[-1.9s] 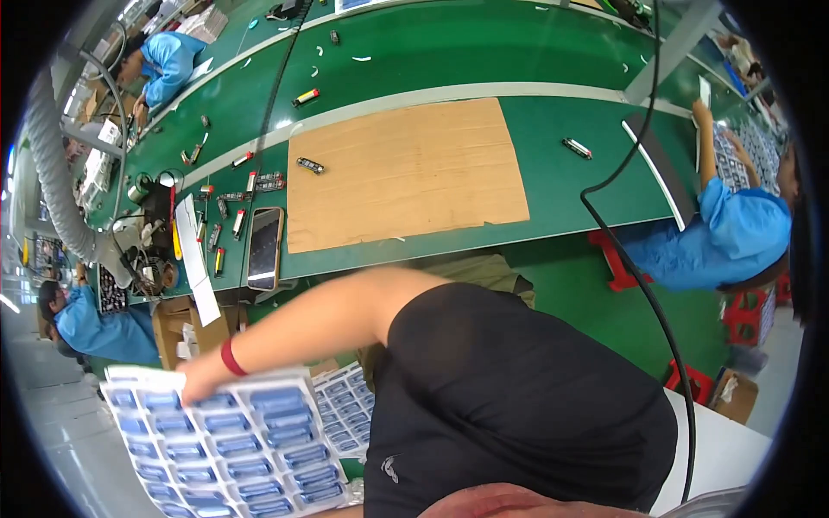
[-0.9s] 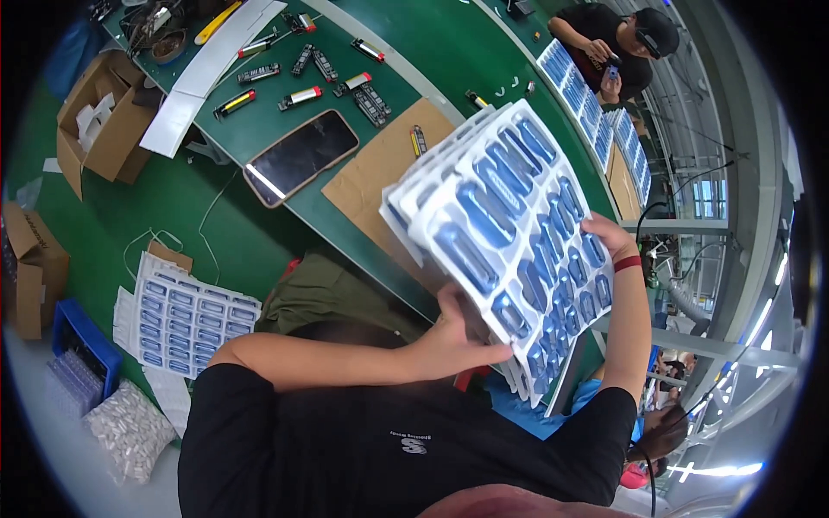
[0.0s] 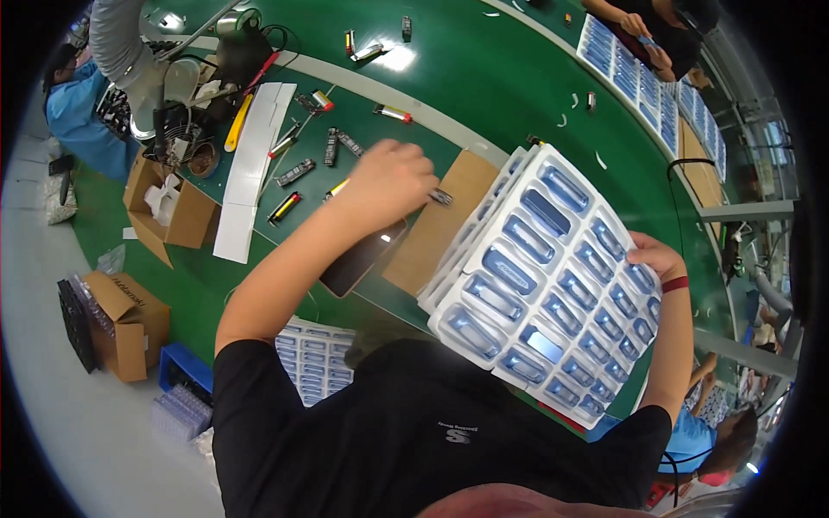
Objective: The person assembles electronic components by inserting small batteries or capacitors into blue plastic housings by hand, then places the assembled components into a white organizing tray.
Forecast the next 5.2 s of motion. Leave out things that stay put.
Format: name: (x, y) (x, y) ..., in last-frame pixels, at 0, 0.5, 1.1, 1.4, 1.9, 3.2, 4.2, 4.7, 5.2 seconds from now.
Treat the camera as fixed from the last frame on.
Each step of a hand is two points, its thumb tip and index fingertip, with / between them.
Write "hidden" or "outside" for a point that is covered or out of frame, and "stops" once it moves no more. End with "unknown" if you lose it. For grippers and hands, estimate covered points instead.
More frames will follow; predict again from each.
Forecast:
small dark battery module: (440, 197) (384, 182) (300, 164) stops
red-capped battery module: (535, 140) (535, 140) (535, 140) (535, 140) (535, 140) (628, 216) (619, 195) (588, 184) (556, 174)
blue plastic housing: (566, 190) (566, 190) (566, 190) (566, 190) (566, 190) (588, 180) (626, 197) (628, 218) (587, 163)
left hand: (418, 202)/(422, 189) (342, 187)/(344, 165) (478, 237)/(470, 193) (496, 222)/(487, 192) (456, 213)/(443, 189) (588, 188)/(602, 162) (616, 206)/(624, 182) (601, 210)/(621, 196) (562, 156)/(575, 141)
right hand: (629, 257)/(604, 236) (668, 275)/(669, 249) (639, 335)/(633, 313) (642, 334)/(637, 313) (637, 324)/(635, 302) (648, 240)/(643, 208) (636, 217)/(644, 198) (627, 230)/(635, 208) (600, 174)/(599, 157)

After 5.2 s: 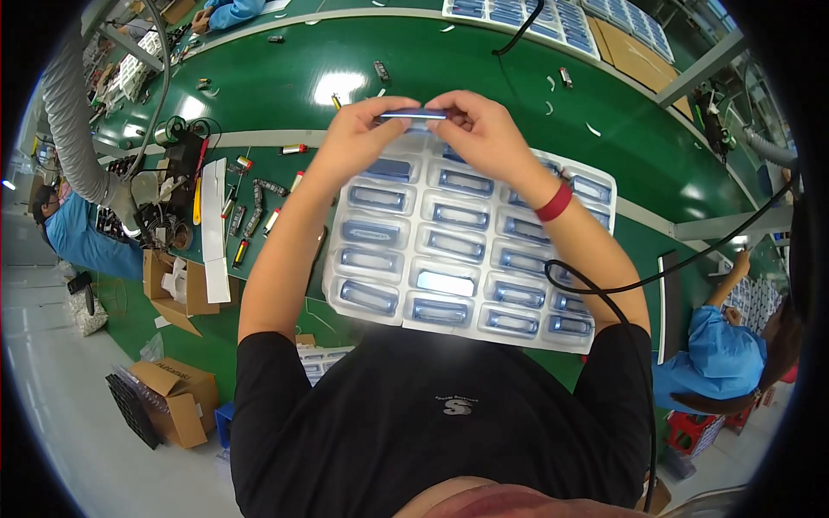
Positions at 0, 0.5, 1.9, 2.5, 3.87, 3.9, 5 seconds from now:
red-capped battery module: (414, 138) (392, 146) hidden (395, 132) stops
blue plastic housing: (413, 115) (388, 144) (393, 133) stops
blue plastic housing: (386, 170) (386, 170) (457, 144) (467, 138) (469, 136) (470, 136) (484, 132)
left hand: (403, 122)/(413, 102) (379, 151)/(375, 135) (427, 119)/(468, 127) (446, 129)/(477, 130) (455, 149)/(460, 121) (454, 149)/(460, 122) (475, 143)/(478, 122)
right hand: (443, 116)/(439, 101) (369, 114)/(359, 112) (503, 146)/(500, 127) (498, 144)/(497, 132) (490, 149)/(495, 128) (490, 148)/(494, 126) (501, 151)/(500, 125)

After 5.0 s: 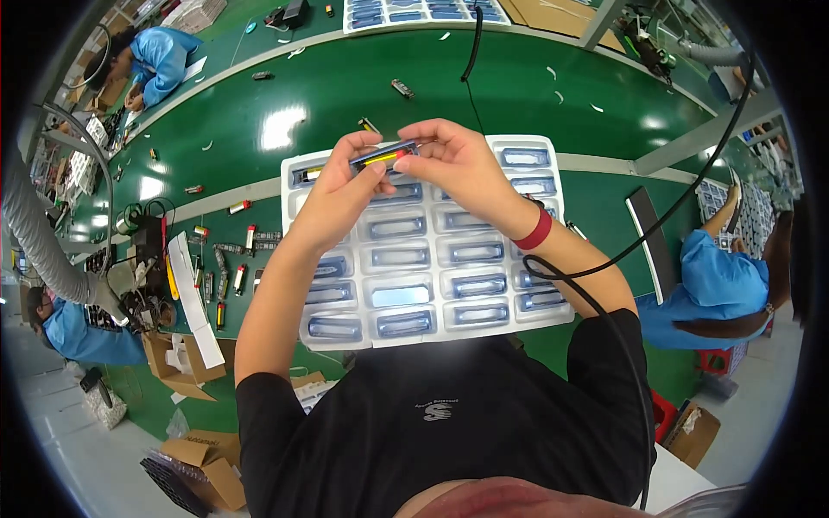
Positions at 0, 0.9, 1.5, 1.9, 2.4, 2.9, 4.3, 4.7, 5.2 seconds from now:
red-capped battery module: (383, 157) (336, 182) (310, 197) (314, 206) stops
red-capped battery module: (369, 126) (369, 126) (369, 126) (384, 118) (295, 189) (260, 239) hidden (300, 241) (295, 239)
red-capped battery module: (402, 89) (402, 89) (402, 89) (402, 89) (402, 89) (402, 89) (402, 89) (504, 86) (481, 79)
blue plastic housing: (383, 153) (399, 175) (307, 199) (312, 207) stops
blue plastic housing: hidden (316, 237) (316, 237) (316, 237) (318, 231) (359, 188) (348, 178) (309, 238) (296, 239)
left hand: (381, 165)/(383, 142) (382, 193)/(391, 161) (304, 199)/(314, 180) (310, 204)/(315, 193) (311, 240)/(312, 230) (334, 165)/(368, 163) (342, 191)/(344, 168) (311, 231)/(322, 216) (301, 269)/(297, 256)
right hand: (404, 165)/(400, 140) (423, 182)/(408, 156) (403, 120)/(409, 113) (419, 118)/(419, 110) (414, 147)/(407, 134) (396, 182)/(388, 166) (377, 183)/(364, 164) (500, 90)/(500, 72) (486, 70)/(471, 55)

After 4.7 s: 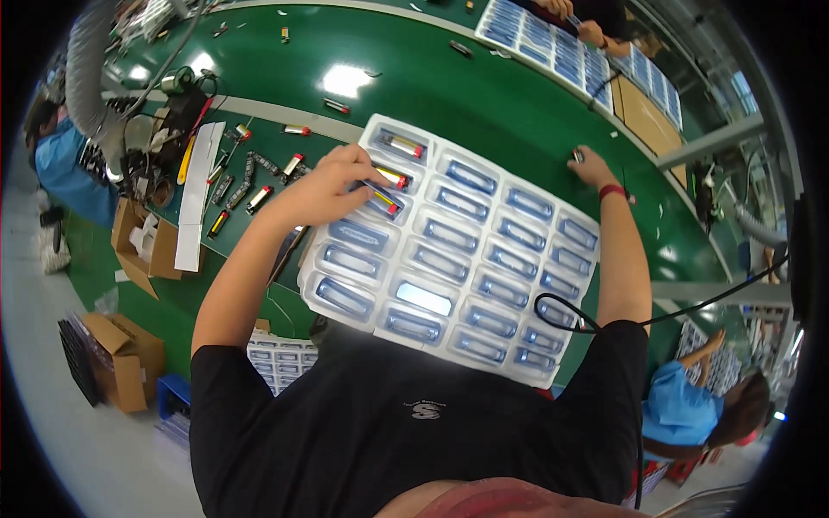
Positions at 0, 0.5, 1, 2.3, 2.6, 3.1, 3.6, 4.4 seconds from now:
red-capped battery module: (578, 157) (580, 147) (523, 203) (482, 190) (451, 203) (406, 222) (371, 238) (381, 241)
red-capped battery module: (337, 106) (337, 106) (337, 106) hidden hidden hidden hidden (482, 205)
blue plastic housing: (359, 236) (359, 236) (419, 206) (473, 189) (465, 205) (390, 192) (366, 238) (380, 241)
blue plastic housing: (350, 262) (350, 262) (350, 262) (350, 262) (350, 262) (350, 262) (350, 262) (382, 224)
left hand: (365, 192)/(382, 183) (339, 223)/(342, 209) (390, 219)/(404, 188) (464, 198)/(478, 180) (438, 217)/(463, 192) (378, 210)/(390, 179) (348, 241)/(362, 225) (360, 219)/(377, 190)
right hand: (571, 157)/(578, 143) (586, 141)/(579, 121) (544, 197)/(531, 178) (501, 198)/(510, 167) (484, 224)/(482, 196) (418, 202)/(407, 176) (406, 131)/(412, 125) (493, 212)/(488, 190)

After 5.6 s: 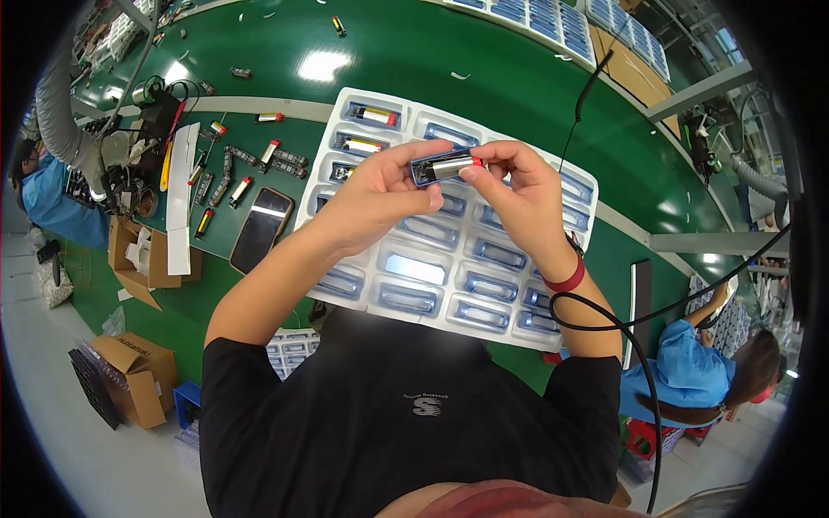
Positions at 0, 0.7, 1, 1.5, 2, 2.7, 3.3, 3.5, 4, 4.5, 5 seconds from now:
red-capped battery module: (449, 167) (442, 163) (442, 159) hidden hidden hidden hidden hidden (345, 251) stops
red-capped battery module: (290, 158) (290, 158) (290, 158) (290, 158) (290, 158) (290, 158) (323, 153) (341, 150) (420, 144) (424, 157) (428, 155)
blue plastic housing: (443, 167) (438, 162) (439, 159) (445, 167) (394, 162) hidden hidden hidden (344, 251) stops
blue plastic housing: (338, 282) (338, 282) (338, 282) (338, 282) (338, 282) (338, 282) (314, 260) (277, 193) (384, 161) (420, 160) (426, 149)
left hand: (438, 196)/(449, 149) (438, 177)/(450, 147) (430, 173)/(447, 148) (416, 181)/(435, 148) (372, 174)/(391, 147) (326, 295)/(326, 278) (305, 261)/(309, 249) (248, 183)/(280, 163) (359, 151)/(395, 124) (374, 117)/(438, 133) (413, 163)/(442, 135)
right hand: (465, 176)/(468, 153) (468, 166)/(474, 143) (469, 169)/(467, 137) (467, 181)/(464, 154) (417, 175)/(414, 154) (297, 147)/(300, 141) (302, 148)/(300, 145) (292, 125)/(288, 120) (454, 149)/(441, 125) (453, 152)/(457, 131) (454, 158)/(456, 138)

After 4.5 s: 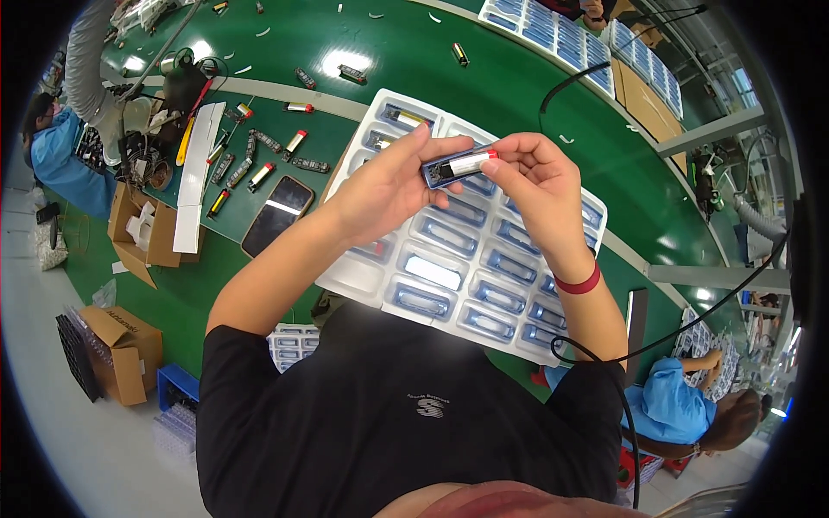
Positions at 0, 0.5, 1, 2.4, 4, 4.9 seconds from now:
red-capped battery module: (462, 164) (463, 164) hidden (350, 274) stops
red-capped battery module: (460, 54) (460, 54) (460, 54) (489, 67) (530, 171) (523, 173)
blue plastic housing: (455, 167) (461, 158) (465, 171) (349, 274) stops
blue plastic housing: (477, 148) (477, 148) (477, 148) (477, 148) (516, 167) (512, 171)
left hand: (418, 120)/(471, 145) (449, 169)/(475, 147) (436, 180)/(463, 148) (442, 178)/(454, 167) (498, 122)/(525, 157) (497, 134)/(522, 161)
right hand: (486, 164)/(491, 146) (485, 170)/(489, 152) (487, 186)/(484, 161) (493, 77)/(487, 65) (540, 181)/(540, 168) (536, 179)/(532, 168)

